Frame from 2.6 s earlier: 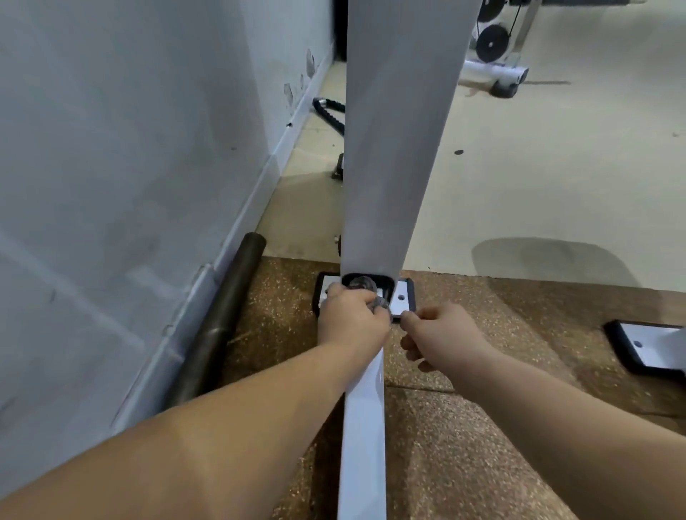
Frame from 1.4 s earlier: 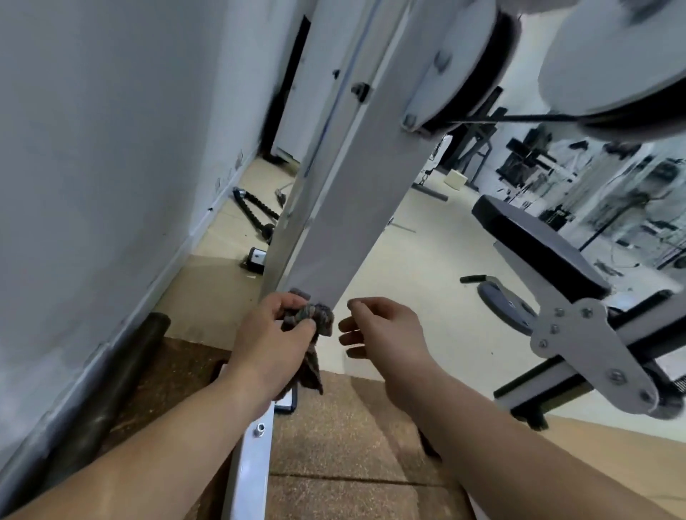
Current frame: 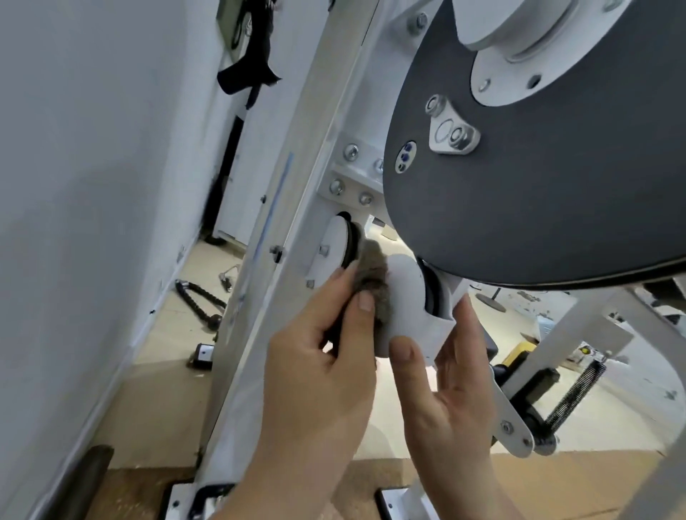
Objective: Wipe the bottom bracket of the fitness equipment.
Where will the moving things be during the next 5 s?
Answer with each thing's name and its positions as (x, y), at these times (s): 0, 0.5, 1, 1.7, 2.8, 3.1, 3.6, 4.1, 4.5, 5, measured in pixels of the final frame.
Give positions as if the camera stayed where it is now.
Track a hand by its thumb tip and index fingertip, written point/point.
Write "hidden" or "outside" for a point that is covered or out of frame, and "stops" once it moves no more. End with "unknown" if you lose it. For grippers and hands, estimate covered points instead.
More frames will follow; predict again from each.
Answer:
grey striped cloth: (371, 287) (400, 290) (395, 261) (401, 340) (343, 226) (341, 255) (341, 260) (317, 237) (365, 253) (412, 209)
left hand: (372, 291)/(392, 263) (385, 309)/(413, 279) (380, 280)/(403, 257) (367, 351)/(401, 334) (341, 234)/(342, 219) (340, 266)/(345, 251) (328, 263)/(336, 245) (303, 244)/(321, 232) (337, 265)/(355, 246) unknown

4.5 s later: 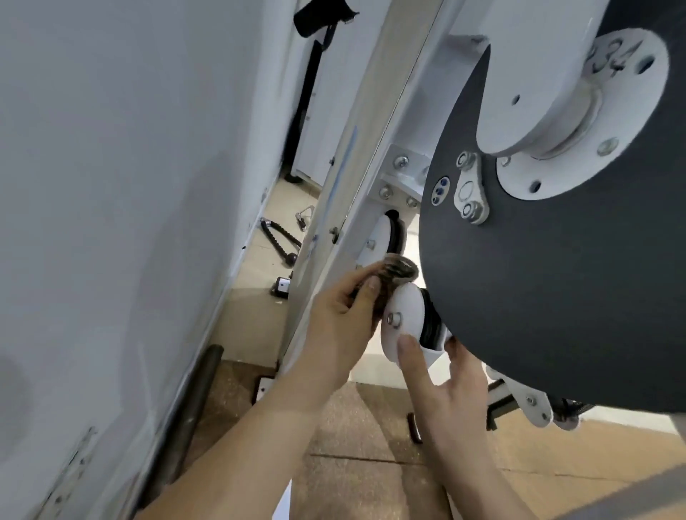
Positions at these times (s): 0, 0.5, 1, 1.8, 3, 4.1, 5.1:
grey striped cloth: (393, 273) (417, 271) (468, 267) outside outside (511, 20) outside

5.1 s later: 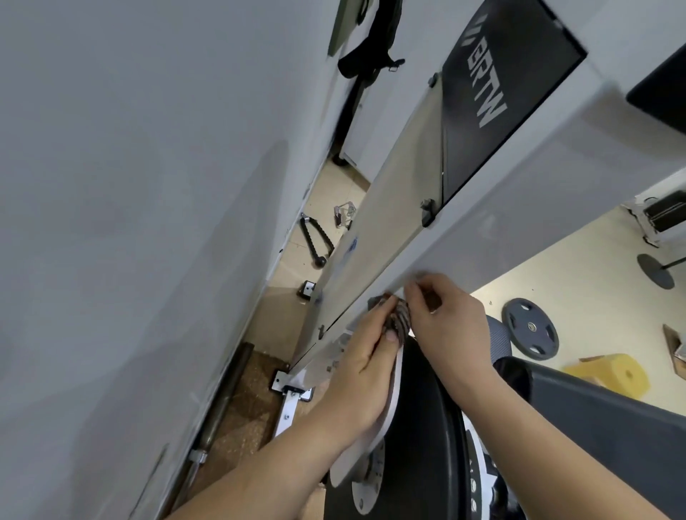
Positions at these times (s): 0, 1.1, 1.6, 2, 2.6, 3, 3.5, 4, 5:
grey striped cloth: (397, 317) (374, 279) (430, 241) (495, 200) (486, 194) (482, 203) (453, 235) (419, 285) outside
left hand: (387, 336)/(393, 300) (370, 283)/(378, 266) (415, 250)/(427, 219) (476, 204)/(481, 156) (478, 195)/(486, 152) (473, 205)/(480, 159) (445, 248)/(452, 201) (410, 287)/(422, 256) (356, 482)/outside
right hand: (412, 285)/(411, 294) (402, 292)/(404, 292) (444, 281)/(450, 295) (511, 240)/(554, 239) (541, 201)/(570, 190) (540, 216)/(566, 207) (516, 263)/(517, 263) (494, 305)/(488, 307) (468, 444)/(463, 443)

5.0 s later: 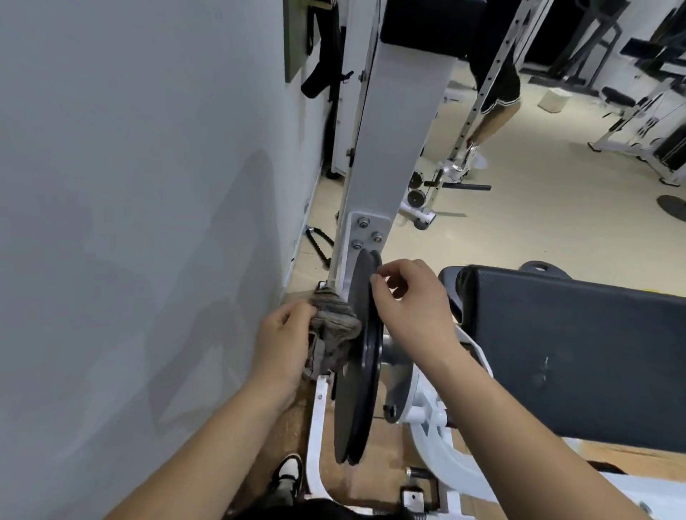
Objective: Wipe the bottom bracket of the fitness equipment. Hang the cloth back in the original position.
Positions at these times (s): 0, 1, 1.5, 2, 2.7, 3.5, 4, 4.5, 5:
grey striped cloth: (331, 330) outside outside outside outside outside outside (603, 187) (493, 129)
left hand: (311, 311)/(328, 326) outside outside outside outside outside outside (595, 184)/(597, 182) (486, 123)/(485, 126)
right hand: (378, 276)/(376, 277) outside outside outside outside outside outside (596, 166)/(601, 172) (479, 118)/(483, 123)

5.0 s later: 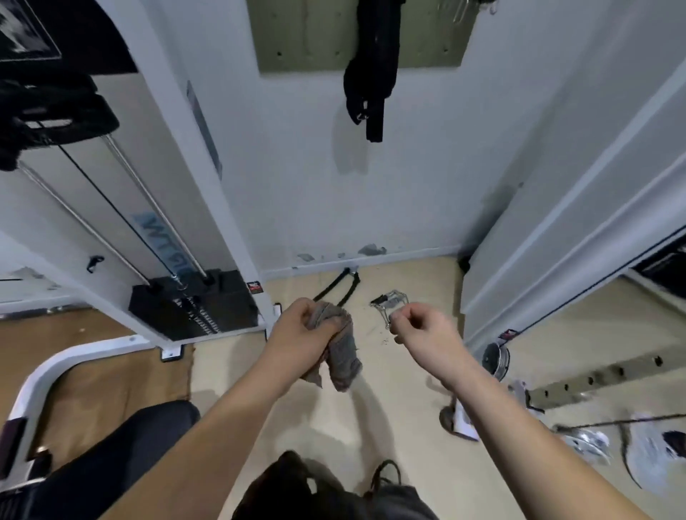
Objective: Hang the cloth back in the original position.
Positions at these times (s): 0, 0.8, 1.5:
grey striped cloth: (337, 344) (329, 101) outside
left hand: (336, 317)/(328, 319) (323, 81)/(330, 75) outside
right hand: (395, 315)/(397, 333) (340, 73)/(332, 66) outside

